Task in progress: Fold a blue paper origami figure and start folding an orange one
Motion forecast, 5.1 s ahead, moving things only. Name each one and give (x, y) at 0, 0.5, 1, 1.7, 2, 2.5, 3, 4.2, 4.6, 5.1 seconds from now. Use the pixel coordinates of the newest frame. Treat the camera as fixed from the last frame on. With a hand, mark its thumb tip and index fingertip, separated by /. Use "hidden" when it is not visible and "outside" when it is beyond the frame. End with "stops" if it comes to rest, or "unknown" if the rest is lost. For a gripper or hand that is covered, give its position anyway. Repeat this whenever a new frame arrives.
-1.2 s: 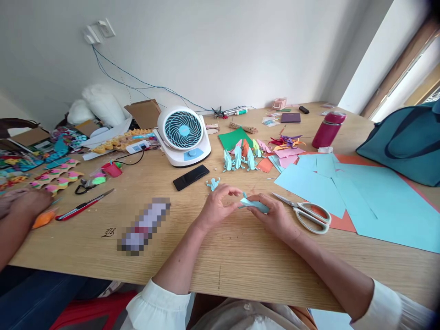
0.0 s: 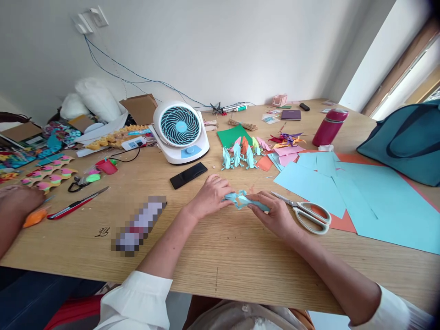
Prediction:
left hand: (235, 202)/(234, 194) (233, 203)/(235, 195) (235, 203)/(237, 196) (232, 196)/(243, 197) (234, 198)/(244, 198) (235, 199)/(245, 200) (236, 206)/(242, 199) (240, 210)/(245, 203) stops

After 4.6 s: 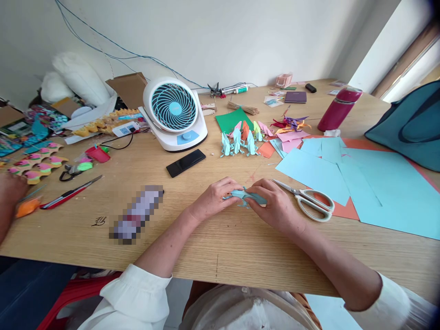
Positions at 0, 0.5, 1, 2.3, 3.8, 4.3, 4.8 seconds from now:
right hand: (248, 198)/(245, 195) (249, 198)/(246, 193) (249, 199)/(245, 194) (254, 202)/(252, 196) (253, 190)/(250, 190) (251, 192)/(247, 191) (251, 194)/(247, 193)

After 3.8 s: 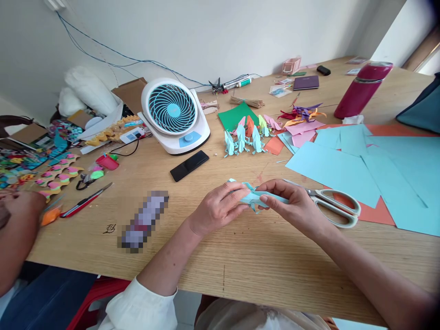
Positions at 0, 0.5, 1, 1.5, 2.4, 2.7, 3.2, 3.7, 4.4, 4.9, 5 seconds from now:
long light blue origami piece: (267, 197) (267, 198) (266, 200) (267, 201) (265, 205) (266, 207) (263, 207) (261, 207) (264, 207) (265, 202) (265, 200)
small light blue origami piece with legs: (248, 195) (247, 197) (248, 201) (248, 202) (247, 206) (248, 208) (248, 208) (248, 207) (253, 209) (250, 206) (249, 204)
left hand: (247, 206)/(252, 193) (253, 207)/(252, 195) (252, 207)/(254, 197) (248, 208)/(256, 200) (250, 213)/(256, 207) (251, 214)/(255, 209) (249, 216)/(257, 210) (250, 216)/(257, 208) (256, 213)/(259, 205) (249, 209)/(260, 202) (246, 206)/(256, 201)
right hand: (259, 196)/(256, 195) (257, 198)/(253, 196) (256, 201)/(253, 198) (257, 201)/(253, 199) (254, 206)/(254, 206) (253, 207)/(254, 206) (254, 206)/(255, 205) (254, 200)/(254, 202) (255, 197)/(258, 204) (258, 195)/(261, 199) (258, 198)/(259, 197)

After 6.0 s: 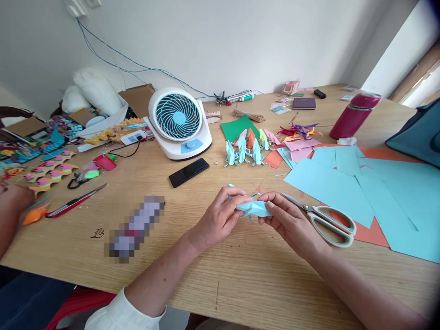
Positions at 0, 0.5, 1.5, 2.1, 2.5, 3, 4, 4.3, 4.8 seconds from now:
long light blue origami piece: (260, 209) (261, 207) (263, 205) (264, 211) (263, 212) (263, 213) (262, 216) stops
small light blue origami piece with legs: (243, 207) (243, 206) (242, 203) (243, 210) (242, 210) (242, 210) (242, 211) (243, 219) (240, 219)
left hand: (241, 211)/(253, 201) (242, 212)/(249, 206) (242, 207)/(246, 200) (248, 214)/(253, 206) (246, 216)/(253, 209) (245, 215)/(252, 207) (248, 216)/(251, 210) (247, 220)/(248, 216) (246, 225)/(247, 218)
right hand: (268, 202)/(260, 203) (267, 202)/(260, 201) (261, 213)/(256, 198) (256, 218)/(255, 209) (256, 219)/(255, 213) (255, 218)/(254, 212) (258, 216)/(255, 214) (256, 221)/(254, 217) (256, 222)/(252, 218)

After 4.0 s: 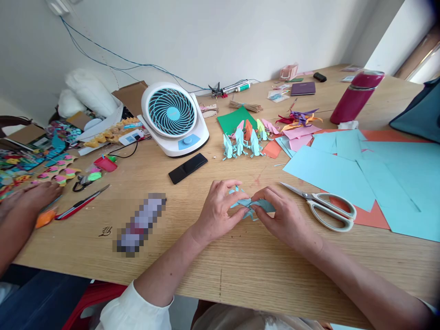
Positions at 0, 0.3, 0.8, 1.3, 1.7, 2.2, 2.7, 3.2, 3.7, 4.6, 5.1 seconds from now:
long light blue origami piece: (261, 206) (260, 209) (260, 209) (258, 211) (264, 206) (259, 210) (259, 215) (259, 213) (252, 213) (257, 209) (259, 210)
small light blue origami piece with legs: (241, 203) (243, 210) (240, 210) (244, 213) (243, 210) (240, 206) (239, 207) (239, 209) (238, 211) (237, 206) (243, 208)
left hand: (247, 207)/(249, 201) (246, 211)/(247, 207) (246, 216)/(246, 209) (245, 214)/(247, 214) (245, 212)/(245, 212) (243, 210)/(252, 207) (243, 211)/(249, 211) (247, 216)/(251, 213) (238, 210)/(245, 210) (245, 204)/(245, 206) (245, 207)/(247, 209)
right hand: (257, 207)/(253, 205) (255, 211)/(253, 208) (255, 212)/(251, 209) (254, 212)/(251, 211) (260, 210)/(258, 208) (250, 212)/(250, 208) (249, 217)/(247, 213) (250, 214)/(250, 210) (250, 210)/(248, 204) (248, 209)/(248, 209) (249, 209)/(249, 211)

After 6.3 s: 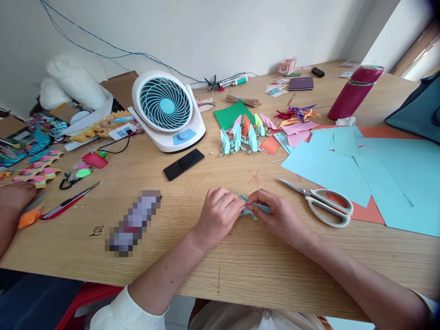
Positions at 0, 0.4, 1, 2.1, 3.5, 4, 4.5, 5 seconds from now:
long light blue origami piece: (258, 208) (257, 210) (251, 198) (252, 202) (253, 197) (255, 194) (256, 197) (254, 201)
small light blue origami piece with legs: (243, 206) (243, 214) (234, 202) (235, 196) (239, 192) (234, 197) (232, 197) (225, 197)
left hand: (243, 205)/(244, 208) (241, 204)/(242, 207) (244, 201)/(241, 203) (243, 195)/(246, 198) (245, 197)/(244, 203) (227, 186)/(230, 183) (232, 202)/(240, 194) (231, 202)/(236, 195)
right hand: (250, 206)/(248, 209) (248, 207)/(247, 208) (253, 198)/(255, 193) (251, 201)/(256, 199) (248, 206)/(254, 199) (257, 193)/(256, 192) (253, 203)/(250, 192) (248, 206)/(243, 195)

